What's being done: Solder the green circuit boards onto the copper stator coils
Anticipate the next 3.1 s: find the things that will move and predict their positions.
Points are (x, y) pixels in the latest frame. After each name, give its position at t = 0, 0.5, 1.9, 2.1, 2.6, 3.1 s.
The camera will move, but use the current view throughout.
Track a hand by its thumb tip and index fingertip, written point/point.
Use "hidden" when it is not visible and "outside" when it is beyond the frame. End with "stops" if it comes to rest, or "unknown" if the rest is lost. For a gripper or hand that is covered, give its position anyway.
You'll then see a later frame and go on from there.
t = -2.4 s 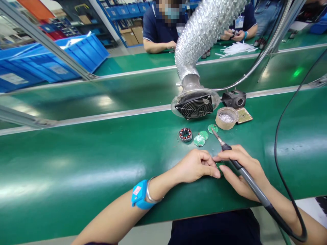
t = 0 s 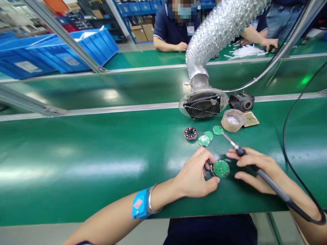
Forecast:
soldering iron: (258, 171) (245, 171) (237, 178) (238, 178) (245, 177) (239, 187)
copper stator coil: (213, 169) (213, 169) (214, 169) (215, 169) (221, 172) (222, 173)
left hand: (217, 179)/(215, 167) (220, 176)/(214, 165) (216, 174)/(217, 167) (217, 174)/(217, 168) (218, 182)/(227, 168) (227, 181)/(230, 163)
right hand: (237, 167)/(236, 163) (227, 166)/(224, 170) (224, 172)/(220, 165) (225, 173)/(220, 165) (224, 182)/(225, 162) (225, 178)/(228, 172)

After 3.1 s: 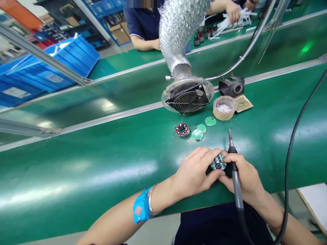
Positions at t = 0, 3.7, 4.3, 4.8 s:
soldering iron: (236, 176) (241, 146) (228, 146) (233, 152)
round green circuit board: (219, 162) (214, 172) stops
copper stator coil: (217, 165) (213, 174) stops
copper stator coil: (182, 129) (182, 130) (198, 148) (217, 149)
left hand: (223, 172)/(224, 153) (185, 144)/(180, 133) (201, 156)/(195, 140) (211, 152)/(209, 148)
right hand: (221, 169)/(223, 163) (224, 148)/(226, 140) (213, 152)/(216, 142) (219, 157)/(219, 144)

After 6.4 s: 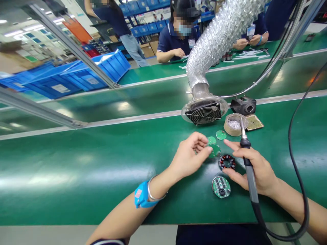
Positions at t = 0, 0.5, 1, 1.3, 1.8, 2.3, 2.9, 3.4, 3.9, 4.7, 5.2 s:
soldering iron: (249, 169) (246, 170) (247, 167) (251, 166) (250, 169) (269, 176) (267, 201) (270, 205) (248, 177) (254, 173) (243, 179)
round green circuit board: (214, 150) (227, 161) (227, 161) (226, 160) (224, 163) (226, 161) stops
left hand: (212, 149)/(206, 145) (214, 160)/(213, 163) (221, 161)/(221, 160) (220, 161)/(218, 153) (225, 164)/(223, 160) (221, 166)/(220, 167) (220, 165)/(218, 167) (220, 164)/(219, 167) (217, 163)/(219, 162) (234, 173)/(228, 171) (228, 167)/(223, 171)
right hand: (227, 168)/(231, 157) (233, 168)/(228, 157) (232, 168)/(228, 153) (232, 165)/(229, 150) (231, 161)/(229, 155) (252, 167)/(245, 152) (257, 191)/(244, 181) (261, 195)/(247, 185) (234, 169)/(229, 164) (235, 167)/(232, 160) (235, 172)/(227, 165)

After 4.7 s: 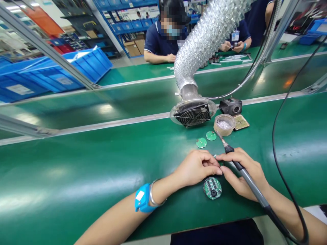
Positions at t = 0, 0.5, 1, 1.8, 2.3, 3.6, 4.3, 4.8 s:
soldering iron: (243, 171) (233, 179) (266, 193) (264, 197) (262, 195) (264, 189) (255, 204) (267, 190)
left hand: (225, 173)/(219, 172) (219, 168)/(215, 172) (214, 170)/(215, 173) (213, 170)/(214, 171) stops
right hand: (226, 168)/(222, 161) (226, 173)/(217, 166) (250, 183)/(243, 168) (250, 192)/(239, 185) (248, 189)/(238, 182) (251, 185)/(241, 176) (247, 198)/(236, 192) (257, 183)/(248, 176)

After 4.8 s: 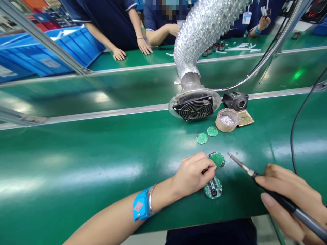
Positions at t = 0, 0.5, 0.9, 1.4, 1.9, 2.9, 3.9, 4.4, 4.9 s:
soldering iron: (276, 195) (260, 158) (239, 168) (233, 164) (233, 158) (239, 162) (256, 178) (254, 177) (263, 163)
left hand: (212, 165)/(214, 169) (212, 166)/(214, 169) (211, 171)/(206, 163) (208, 163)/(208, 164) (215, 162)/(208, 163) (209, 158)/(209, 160) stops
right hand: (263, 186)/(255, 179) (239, 147)/(237, 140) (220, 167)/(219, 160) (215, 166)/(213, 156) (218, 156)/(215, 151) (220, 163)/(217, 150) (241, 174)/(230, 168) (238, 173)/(226, 168) (245, 160)/(238, 149)

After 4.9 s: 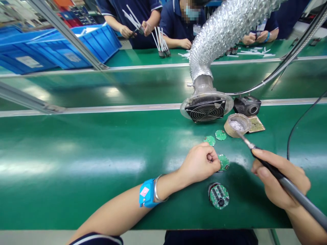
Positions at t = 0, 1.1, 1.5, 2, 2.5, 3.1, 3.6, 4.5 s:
soldering iron: (278, 176) (245, 172) (243, 167) (245, 166) (248, 169) (242, 175) (233, 179) (237, 178)
copper stator coil: (221, 165) (214, 163) (216, 164) (219, 166) (220, 167) (219, 169) (221, 171) (219, 167)
left hand: (215, 163)/(216, 165) (216, 169)/(217, 158) (216, 169)/(217, 160) (218, 171)/(220, 162) (230, 180)/(226, 170) (226, 176)/(227, 161) (230, 177)/(229, 155) (212, 161)/(215, 162)
right hand: (257, 169)/(251, 158) (227, 169)/(220, 160) (225, 171)/(219, 159) (225, 174)/(224, 159) (224, 178)/(227, 160) (223, 176)/(227, 160) (226, 177)/(226, 158) (222, 174)/(224, 157)

